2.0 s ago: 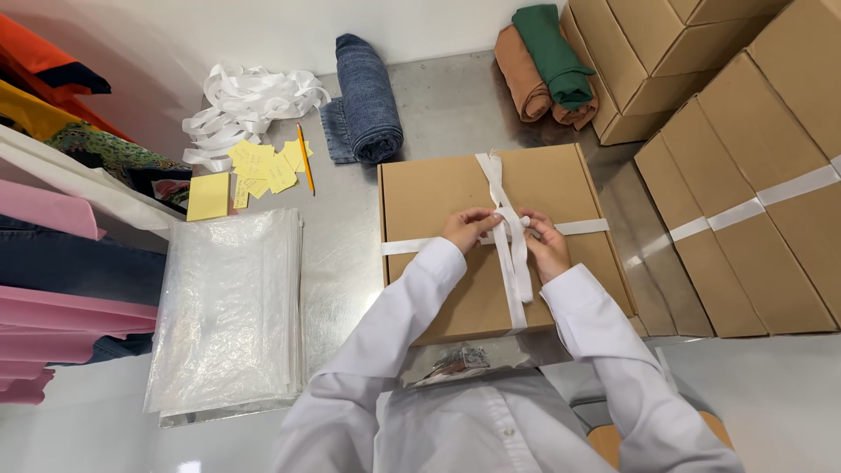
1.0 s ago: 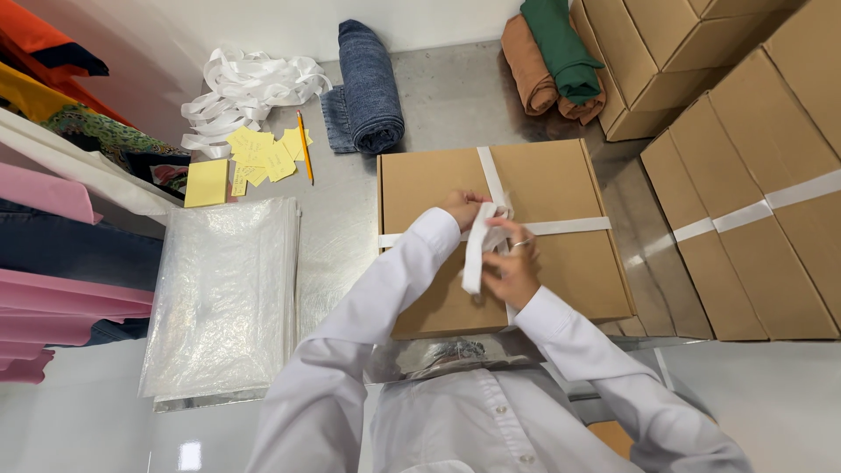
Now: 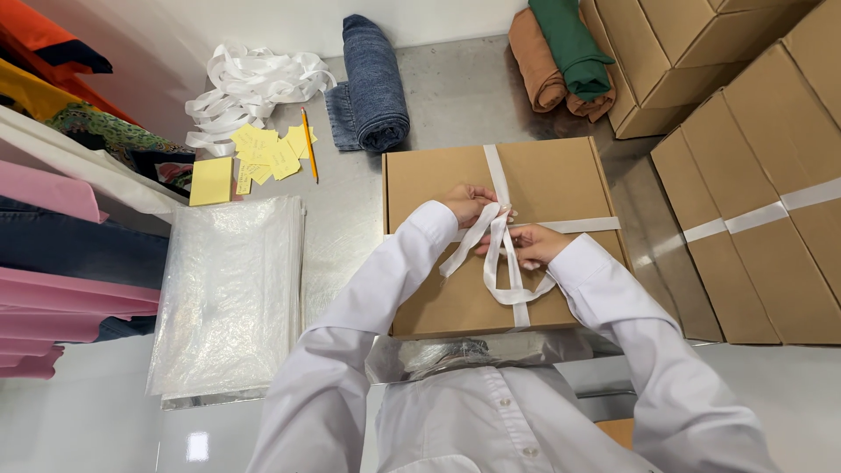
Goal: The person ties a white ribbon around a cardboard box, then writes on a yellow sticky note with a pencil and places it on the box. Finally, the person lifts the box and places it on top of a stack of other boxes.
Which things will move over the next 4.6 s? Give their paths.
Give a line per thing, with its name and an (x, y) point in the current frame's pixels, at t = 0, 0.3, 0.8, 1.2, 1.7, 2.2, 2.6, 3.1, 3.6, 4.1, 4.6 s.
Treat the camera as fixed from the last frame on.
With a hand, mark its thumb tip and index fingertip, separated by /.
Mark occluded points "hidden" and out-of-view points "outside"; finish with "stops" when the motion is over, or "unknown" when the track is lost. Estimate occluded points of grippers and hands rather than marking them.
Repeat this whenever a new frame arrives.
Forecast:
left hand: (497, 211)/(498, 202) (507, 208)/(505, 199) (508, 201)/(501, 192) (503, 201)/(496, 197) (493, 207)/(491, 207) (476, 229)/(478, 225) (469, 234)/(474, 229) (384, 215)/(382, 223) (486, 218)/(479, 207) (477, 227)/(474, 216) (477, 234)/(470, 229)
right hand: (497, 255)/(482, 246) (500, 247)/(493, 235) (584, 210)/(588, 204) (528, 206)/(521, 188) (511, 218)/(518, 216) (514, 221)/(520, 213) (524, 228)/(502, 231) (524, 232)/(502, 233) (521, 230)/(499, 227) (523, 231)/(499, 228) (523, 228)/(503, 219)

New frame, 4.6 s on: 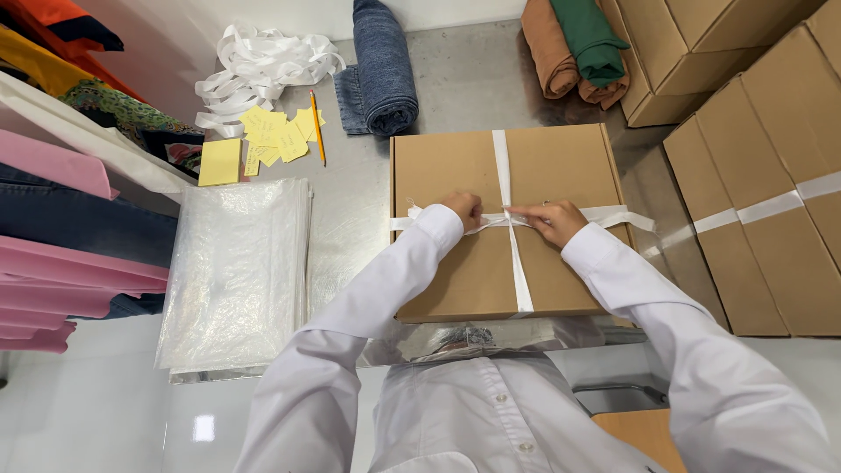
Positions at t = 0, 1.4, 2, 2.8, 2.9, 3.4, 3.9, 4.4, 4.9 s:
left hand: (482, 225)/(475, 220) (502, 179)/(500, 184) (508, 180)/(503, 179) (519, 205)/(512, 193) (516, 199)/(515, 189) (516, 207)/(518, 205) stops
right hand: (528, 220)/(508, 211) (528, 223)/(505, 221) (527, 224)/(505, 222) (528, 224)/(509, 224) (528, 225)/(507, 222) (528, 227)/(515, 221) (551, 223)/(564, 207) (535, 222)/(532, 233) (532, 190)/(527, 191)

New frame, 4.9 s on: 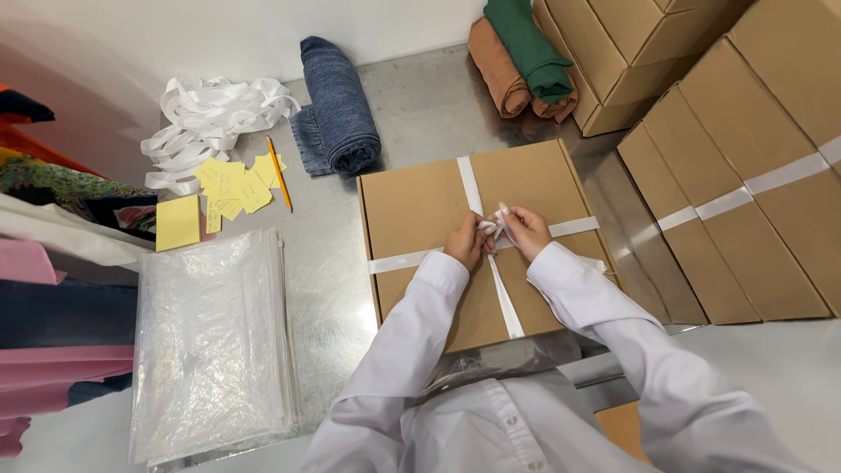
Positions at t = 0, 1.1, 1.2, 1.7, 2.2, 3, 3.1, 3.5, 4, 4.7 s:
left hand: (490, 228)/(487, 228) (486, 230)/(481, 229) (486, 231)/(481, 229) (494, 242)/(482, 214) (497, 242)/(489, 223) (495, 240)/(486, 213) (496, 241)/(487, 212) (494, 240)/(490, 211) (490, 242)/(487, 220) (478, 242)/(482, 226)
right hand: (503, 210)/(498, 212) (497, 223)/(510, 208) (495, 225)/(501, 212) (489, 230)/(491, 212) (487, 229)/(499, 217) (490, 258)/(490, 237) (489, 257)/(489, 235) (489, 236)/(485, 232) (493, 226)/(487, 223) (498, 239)/(492, 247)

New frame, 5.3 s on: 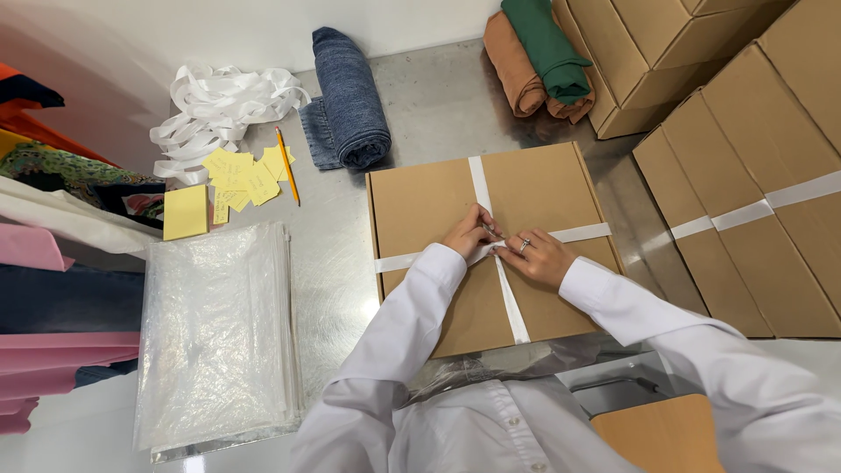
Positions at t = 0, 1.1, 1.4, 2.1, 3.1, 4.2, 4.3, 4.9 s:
left hand: (487, 231)/(490, 222) (490, 239)/(491, 222) (490, 241)/(491, 221) (474, 234)/(471, 225) (462, 243)/(449, 231) (463, 248)/(454, 241) (463, 249)/(455, 243) (470, 245)/(457, 216)
right hand: (503, 251)/(501, 250) (509, 239)/(504, 244) (508, 238)/(505, 241) (509, 239)/(516, 241) (535, 222)/(542, 224) (530, 254)/(523, 230) (527, 250)/(519, 230) (503, 242)/(501, 228)

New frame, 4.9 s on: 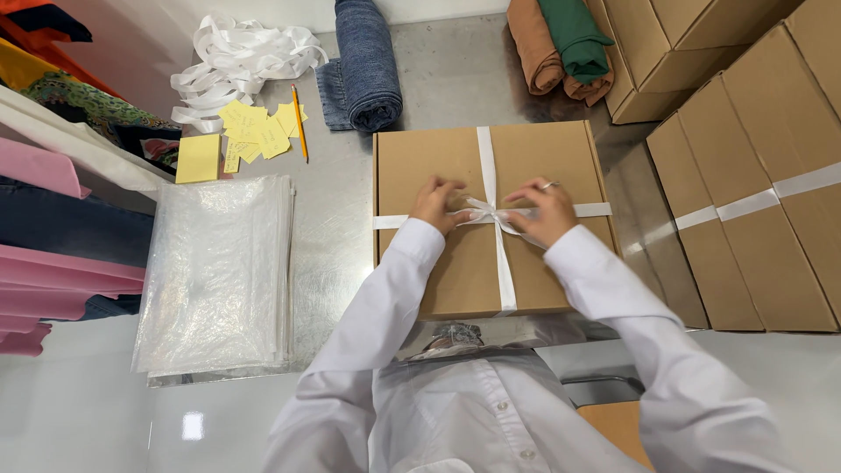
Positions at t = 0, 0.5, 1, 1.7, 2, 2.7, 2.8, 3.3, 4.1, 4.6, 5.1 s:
left hand: (474, 216)/(465, 187) (486, 216)/(481, 199) (479, 198)/(477, 196) (465, 185)/(457, 171) (462, 213)/(451, 208) (470, 222)/(463, 222) (470, 222)/(466, 222) (454, 214)/(451, 216) (391, 226)/(366, 224) (403, 238)/(384, 237) (397, 247)/(380, 234)
right hand: (506, 214)/(506, 199) (494, 216)/(496, 211) (496, 220)/(498, 205) (500, 218)/(506, 197) (534, 229)/(539, 211) (533, 212)/(537, 213) (533, 211)/(538, 213) (552, 207)/(553, 205) (605, 224)/(638, 212) (576, 230)/(591, 224) (569, 231)/(595, 195)

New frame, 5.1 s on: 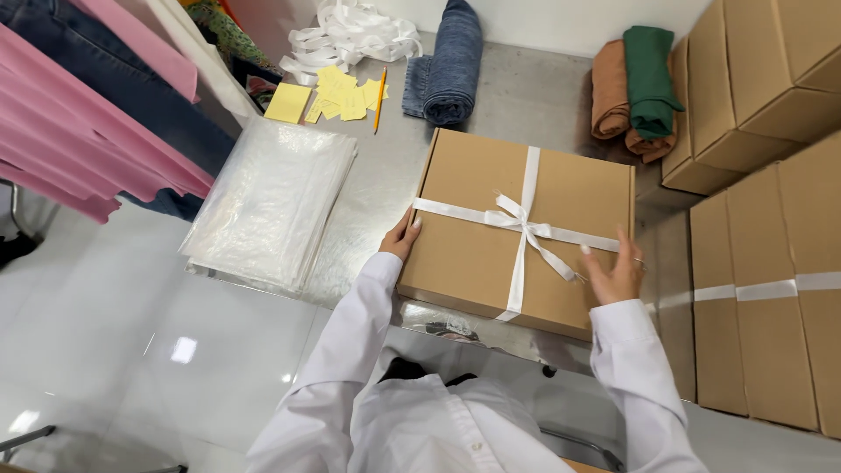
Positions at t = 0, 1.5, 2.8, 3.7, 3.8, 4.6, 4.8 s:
yellow pencil: (380, 100) (397, 104) (380, 129) (318, 144) (318, 147) (295, 178) (305, 175)
yellow sticky note: (352, 105) (352, 105) (359, 93) (288, 114) (285, 115) (253, 119) (272, 124)
left hand: (426, 217)/(415, 205) (315, 130)/(322, 133) (352, 128)/(352, 108) (275, 124)/(278, 118) (267, 122)/(275, 121) (268, 135)/(268, 135) (286, 139)/(287, 139)
right hand: (585, 253)/(620, 229) (393, 144)/(394, 144) (376, 110)/(390, 114) (311, 122)/(331, 125) (310, 125)/(330, 128) (280, 144)/(303, 150) (300, 137)/(314, 151)

